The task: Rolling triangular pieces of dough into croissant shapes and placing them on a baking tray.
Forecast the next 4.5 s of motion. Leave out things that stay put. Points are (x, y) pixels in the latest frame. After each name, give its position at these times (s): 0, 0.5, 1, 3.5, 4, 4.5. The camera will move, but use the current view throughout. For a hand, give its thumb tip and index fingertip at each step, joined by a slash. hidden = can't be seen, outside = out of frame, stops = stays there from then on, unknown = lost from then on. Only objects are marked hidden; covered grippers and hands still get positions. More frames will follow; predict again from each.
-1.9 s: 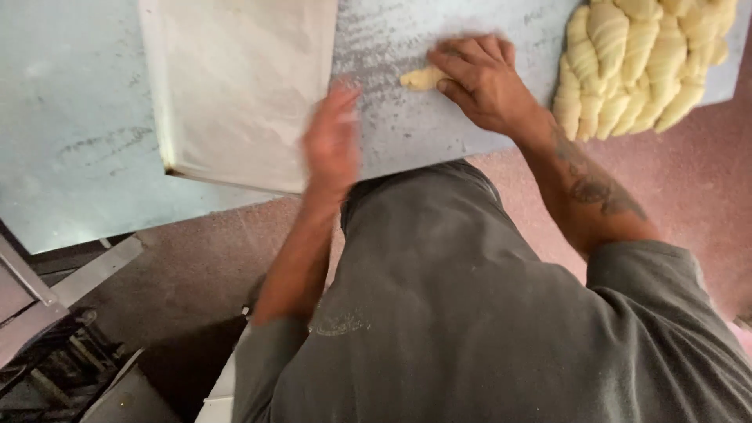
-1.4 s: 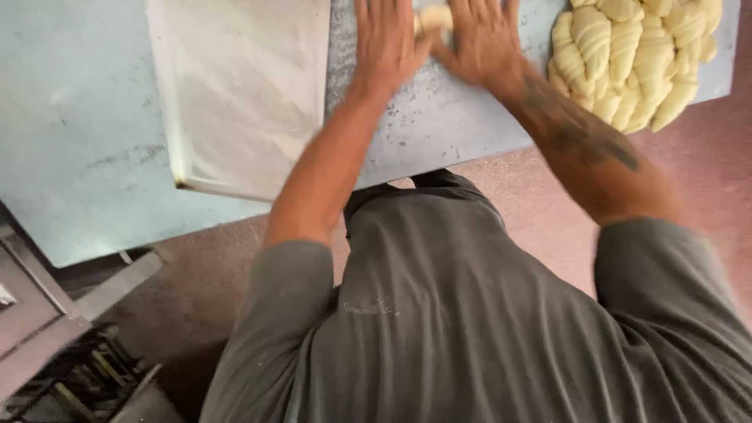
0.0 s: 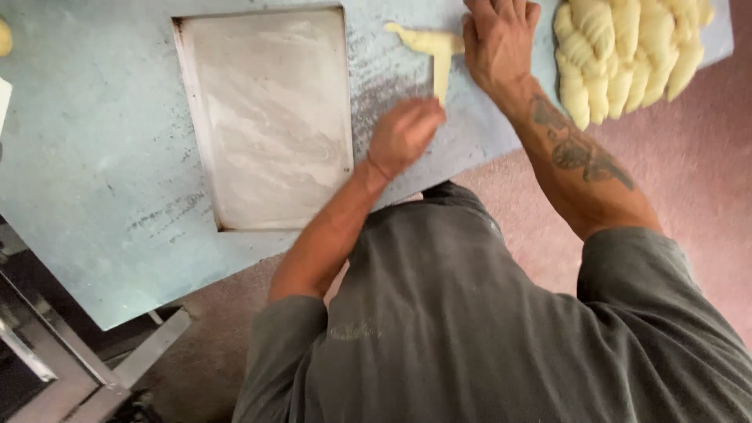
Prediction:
rolled croissant dough: (437, 43) (433, 76) (411, 116) (280, 34) stops
left hand: (433, 117)/(441, 117) (435, 162)/(435, 164) (432, 187)/(429, 186) (335, 97)/(298, 52) (337, 74)/(313, 46) (485, 88)/(460, 67)
right hand: (468, 26)/(460, 15) (419, 128)/(400, 84) (413, 137)/(392, 103) unknown

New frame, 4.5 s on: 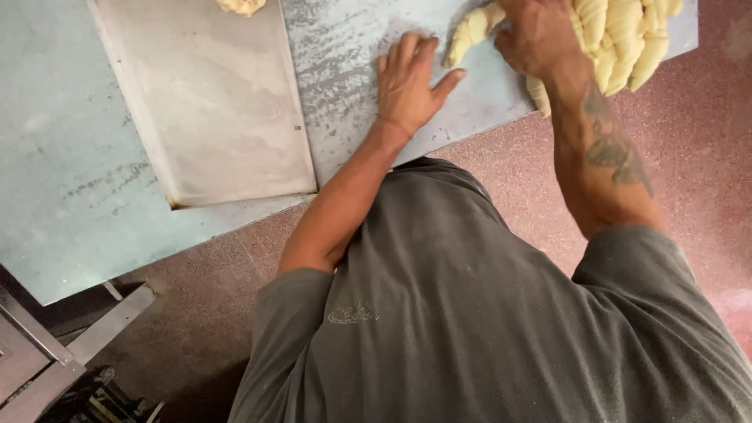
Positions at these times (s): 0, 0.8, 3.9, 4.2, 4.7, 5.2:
rolled croissant dough: (476, 26) (408, 53) (244, 40) stops
rolled croissant dough: hidden hidden (430, 17) (360, 71) (304, 108) (255, 72)
left hand: (459, 74)/(435, 49) (357, 53)/(365, 37) (346, 98)/(324, 55) (328, 85)/(331, 60) (242, 131)/(247, 116) (233, 101)/(221, 81)
right hand: (510, 33)/(491, 10) (451, 22)/(430, 35) (418, 22)/(406, 21) (387, 52)/(377, 50) (364, 86)/(359, 77) (305, 76)/(289, 69)

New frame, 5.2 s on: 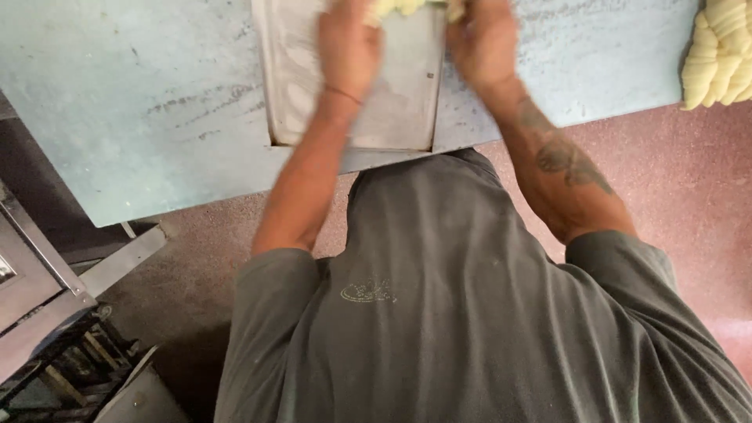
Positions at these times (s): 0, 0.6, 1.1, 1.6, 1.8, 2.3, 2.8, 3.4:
rolled croissant dough: hidden hidden hidden outside (605, 17) (583, 16) (567, 1) (489, 70)
left hand: (368, 35)/(368, 9) (390, 47)/(402, 30) (435, 77)/(413, 31) (560, 66)/(568, 15) (561, 32)/outside (521, 45)/(534, 11) (546, 31)/outside (415, 66)/(429, 48)

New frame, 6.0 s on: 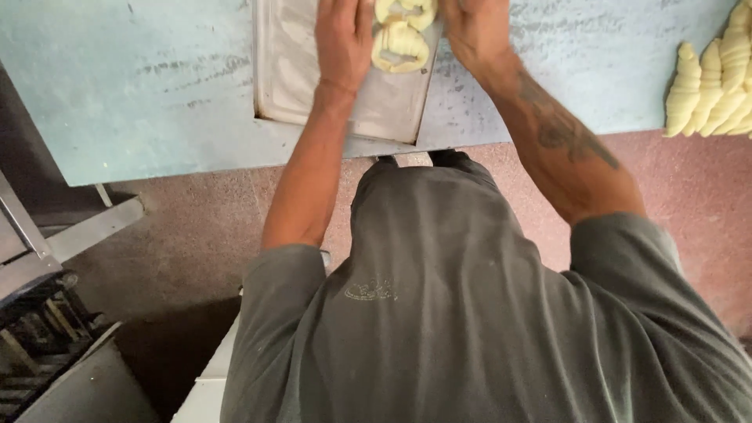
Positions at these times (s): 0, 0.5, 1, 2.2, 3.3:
rolled croissant dough: (405, 9) (413, 7) (422, 5) (422, 5) hidden
rolled croissant dough: hidden hidden (677, 76) (542, 44) (409, 138)
left hand: (374, 14)/outside (410, 128)/(391, 78) (419, 131)/(408, 90) (543, 85)/(521, 2) (354, 143)/(347, 134)
right hand: (462, 12)/outside (395, 31)/(397, 31) (644, 99)/(669, 81) (565, 101)/(591, 29) (462, 143)/(466, 146)

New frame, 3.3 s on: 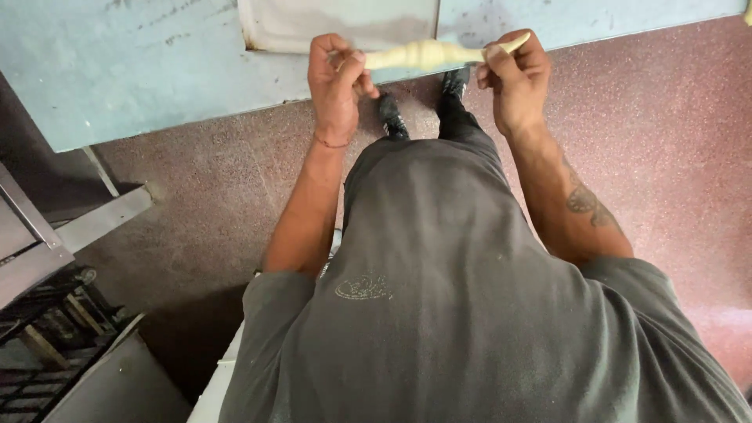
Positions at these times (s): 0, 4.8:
rolled croissant dough: (425, 54) outside
left hand: (362, 56)/(354, 44) outside

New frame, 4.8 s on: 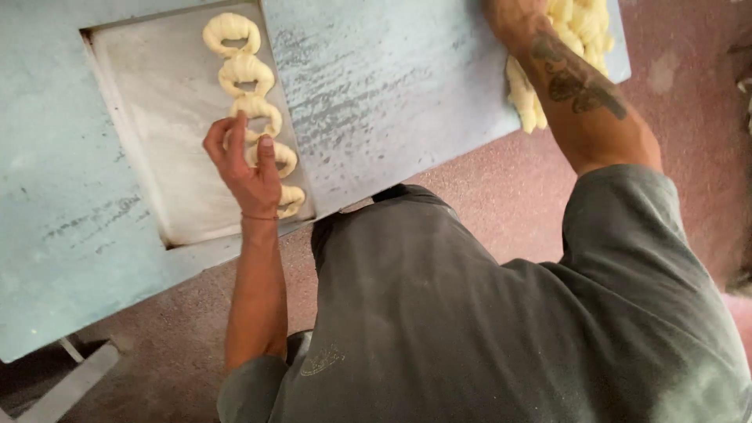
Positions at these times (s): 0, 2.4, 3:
rolled croissant dough: hidden (383, 86) (410, 130)
left hand: (273, 140)/(250, 117) (403, 163)/(410, 154) (394, 137)/(397, 125)

